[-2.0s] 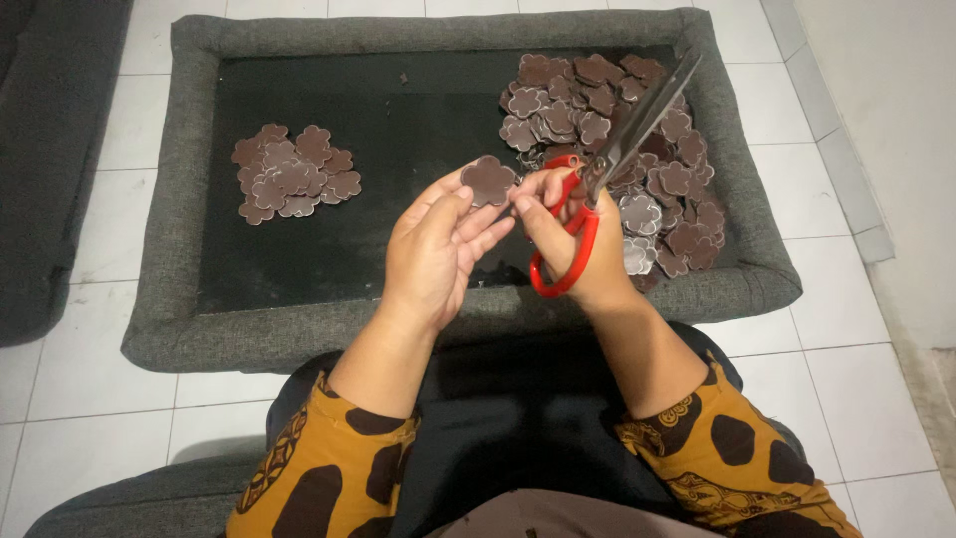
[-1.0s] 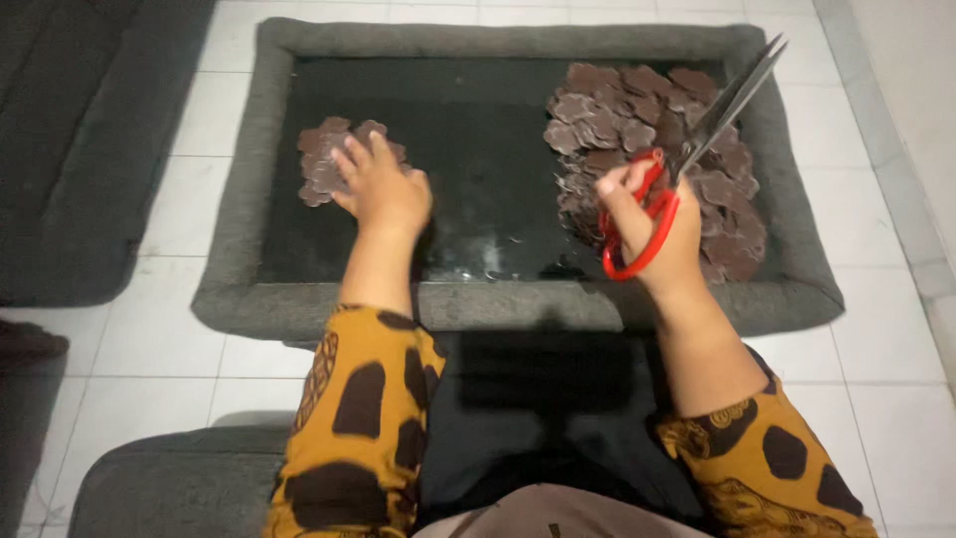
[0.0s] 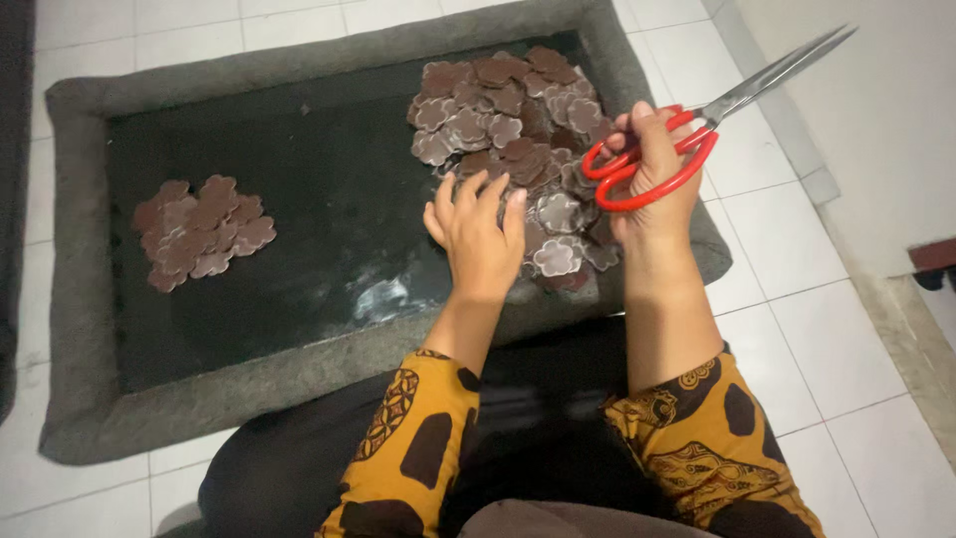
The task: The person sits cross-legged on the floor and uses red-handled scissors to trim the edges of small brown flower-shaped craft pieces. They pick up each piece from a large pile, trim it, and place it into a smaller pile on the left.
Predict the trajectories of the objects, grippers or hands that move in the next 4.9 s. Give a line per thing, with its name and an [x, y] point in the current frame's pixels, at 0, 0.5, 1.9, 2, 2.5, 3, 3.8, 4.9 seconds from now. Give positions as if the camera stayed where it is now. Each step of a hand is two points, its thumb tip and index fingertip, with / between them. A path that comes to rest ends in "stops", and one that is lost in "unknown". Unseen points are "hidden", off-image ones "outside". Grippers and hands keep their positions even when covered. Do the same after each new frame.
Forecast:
red-handled scissors: [702, 120] [655, 115] [564, 134] [554, 142] [527, 162] [504, 195] [535, 175] [498, 199]
brown flower-shaped piece: hidden hidden [489, 163] [475, 169] [433, 208] [435, 201] [432, 204] [438, 193]
left hand: [530, 188]/[507, 163] [531, 167]/[516, 135] [471, 124]/[465, 106] [430, 142]/[439, 131] [412, 207]/[420, 194] [431, 217]/[432, 189] [383, 208]/[405, 177] [429, 210]/[431, 184]
right hand: [646, 107]/[647, 118] [601, 111]/[604, 130] [504, 156]/[528, 150] [491, 161]/[517, 156] [463, 198]/[480, 193] [450, 224]/[473, 213] [462, 204]/[487, 198] [445, 227]/[467, 221]

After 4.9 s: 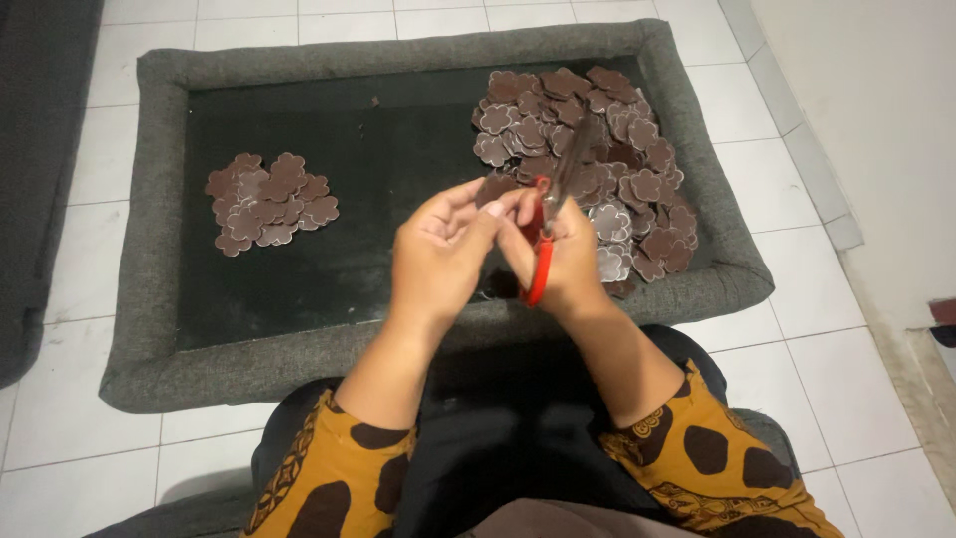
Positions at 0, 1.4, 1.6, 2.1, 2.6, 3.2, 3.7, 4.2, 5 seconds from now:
red-handled scissors: [554, 203] [487, 249] [490, 245] [491, 245] [484, 242] [487, 245] stops
brown flower-shaped piece: [497, 191] [440, 162] [444, 164] [443, 163] [438, 161] [439, 162] [440, 167] stops
left hand: [488, 206]/[490, 183] [444, 183]/[434, 177] [450, 183]/[438, 177] [452, 185]/[437, 180] [448, 183]/[431, 179] [449, 184]/[430, 179] [447, 186]/[434, 182] [439, 185]/[428, 180] [440, 191]/[425, 183]
right hand: [499, 225]/[522, 221] [466, 273]/[468, 272] [471, 264]/[471, 267] [467, 264]/[469, 267] [470, 253]/[467, 273] [472, 256]/[468, 272] [478, 264]/[472, 275] [476, 265]/[475, 286] [470, 271]/[477, 282]

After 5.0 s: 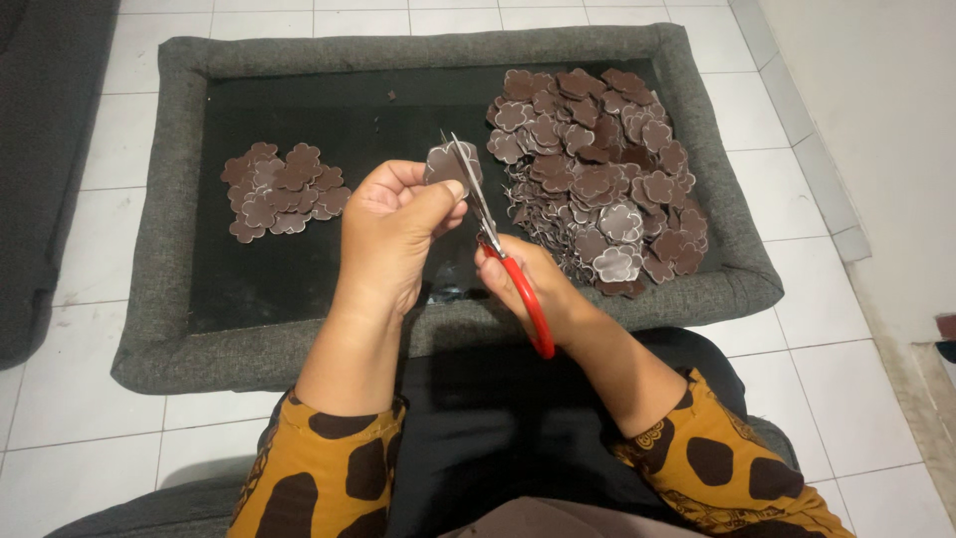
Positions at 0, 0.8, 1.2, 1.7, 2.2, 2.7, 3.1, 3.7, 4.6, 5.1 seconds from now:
red-handled scissors: [496, 247] [497, 248] [498, 246] [500, 251] [502, 248] [505, 251] [506, 250] [508, 253] [519, 245] [516, 244]
brown flower-shaped piece: [453, 167] [460, 176] [458, 175] [461, 190] [465, 196] [472, 214] [465, 203] [460, 210] [488, 213] [485, 210]
left hand: [454, 185]/[439, 177] [462, 194]/[447, 185] [459, 192]/[444, 184] [465, 191]/[451, 178] [469, 198]/[454, 184] [473, 208]/[464, 201] [473, 205]/[462, 192] [464, 208]/[434, 182] [486, 214]/[470, 217] [480, 204]/[479, 197]
right hand: [480, 266]/[487, 277] [482, 271]/[488, 277] [484, 266]/[488, 276] [487, 280]/[487, 277] [493, 281]/[486, 274] [502, 282]/[482, 269] [502, 288]/[492, 280] [500, 292]/[508, 286] [510, 271]/[494, 264] [509, 273]/[501, 270]

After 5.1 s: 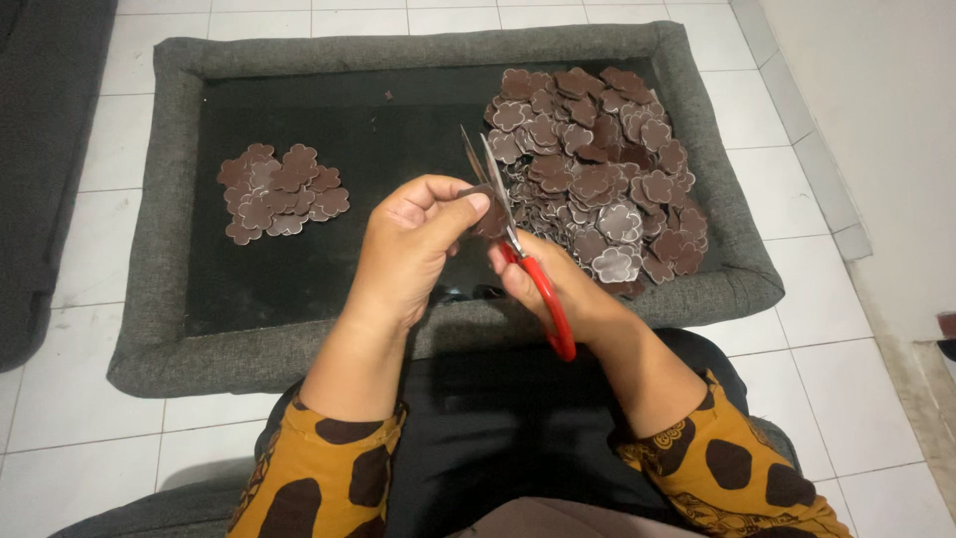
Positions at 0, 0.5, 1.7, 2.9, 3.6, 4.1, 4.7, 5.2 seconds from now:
brown flower-shaped piece: [482, 211] [480, 211] [467, 217] [444, 202] [445, 181] [450, 183] [458, 184] [462, 185]
left hand: [478, 205]/[476, 198] [476, 200]/[475, 197] [463, 201]/[463, 196] [453, 196]/[448, 196] [454, 194]/[450, 182] [467, 194]/[456, 184] [473, 193]/[462, 185] [476, 191]/[467, 185]
right hand: [507, 274]/[500, 271] [510, 277]/[500, 281] [501, 275]/[509, 285] [498, 269]/[517, 290] [492, 280]/[495, 284] stops

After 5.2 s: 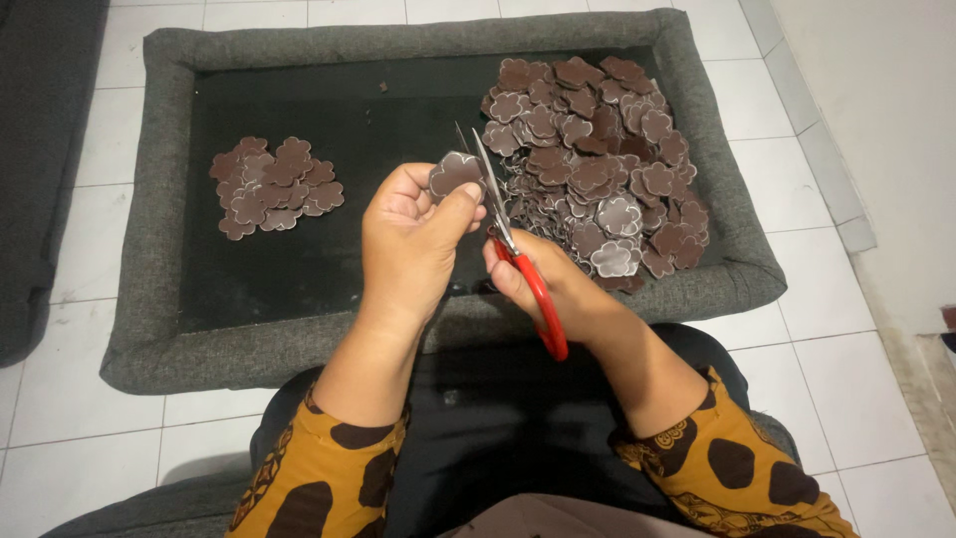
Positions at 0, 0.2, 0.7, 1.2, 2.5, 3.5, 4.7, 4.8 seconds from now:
brown flower-shaped piece: [457, 178] [456, 178] [453, 176] [450, 174] [452, 193] [466, 193] [493, 203] [493, 203]
left hand: [472, 185]/[463, 178] [471, 185]/[462, 178] [469, 182]/[460, 176] [465, 185]/[454, 175] [458, 209]/[427, 154] [468, 199]/[459, 184] [493, 204]/[489, 209] [492, 204]/[489, 208]
right hand: [492, 269]/[497, 275] [491, 265]/[496, 272] [492, 261]/[497, 275] [491, 263]/[503, 278] [494, 289]/[513, 287] [503, 285]/[498, 276] [511, 266]/[488, 250] [510, 264]/[489, 255]

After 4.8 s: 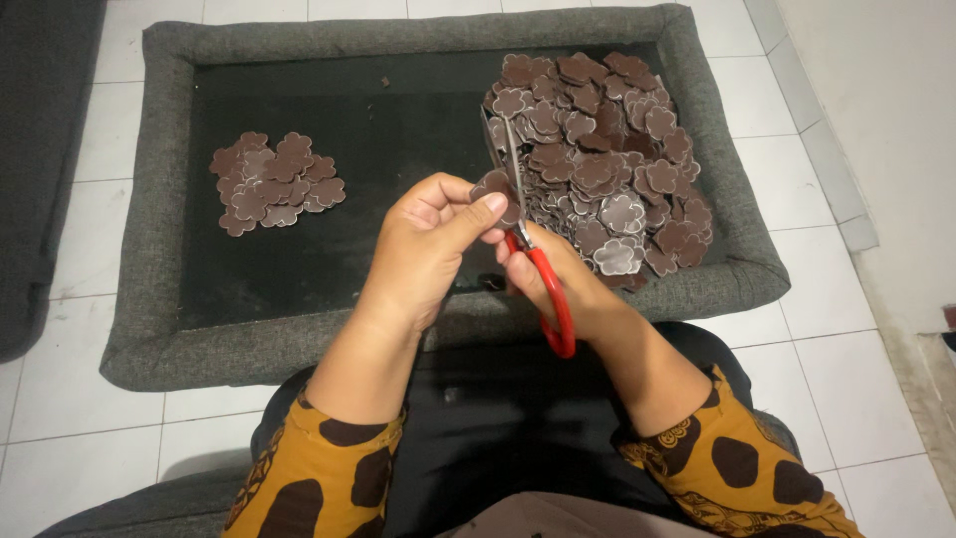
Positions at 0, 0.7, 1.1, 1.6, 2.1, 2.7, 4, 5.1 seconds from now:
red-handled scissors: [524, 239] [523, 235] [520, 234] [516, 236] [513, 238] [513, 233] [506, 246] [506, 240]
brown flower-shaped piece: [496, 200] [486, 196] [478, 195] [470, 194] [463, 195] [443, 187] [448, 182] [448, 175]
left hand: [495, 201]/[491, 206] [485, 197]/[481, 198] [475, 195]/[479, 188] [470, 185]/[474, 186] [463, 182]/[467, 185] [458, 182]/[458, 179] [462, 188]/[445, 175] [465, 184]/[449, 172]
right hand: [513, 262]/[491, 253] [508, 254]/[508, 264] [504, 252]/[510, 269] [500, 254]/[509, 273] [499, 255]/[512, 277] [504, 248]/[516, 277] [495, 274]/[497, 282] [493, 259]/[501, 277]

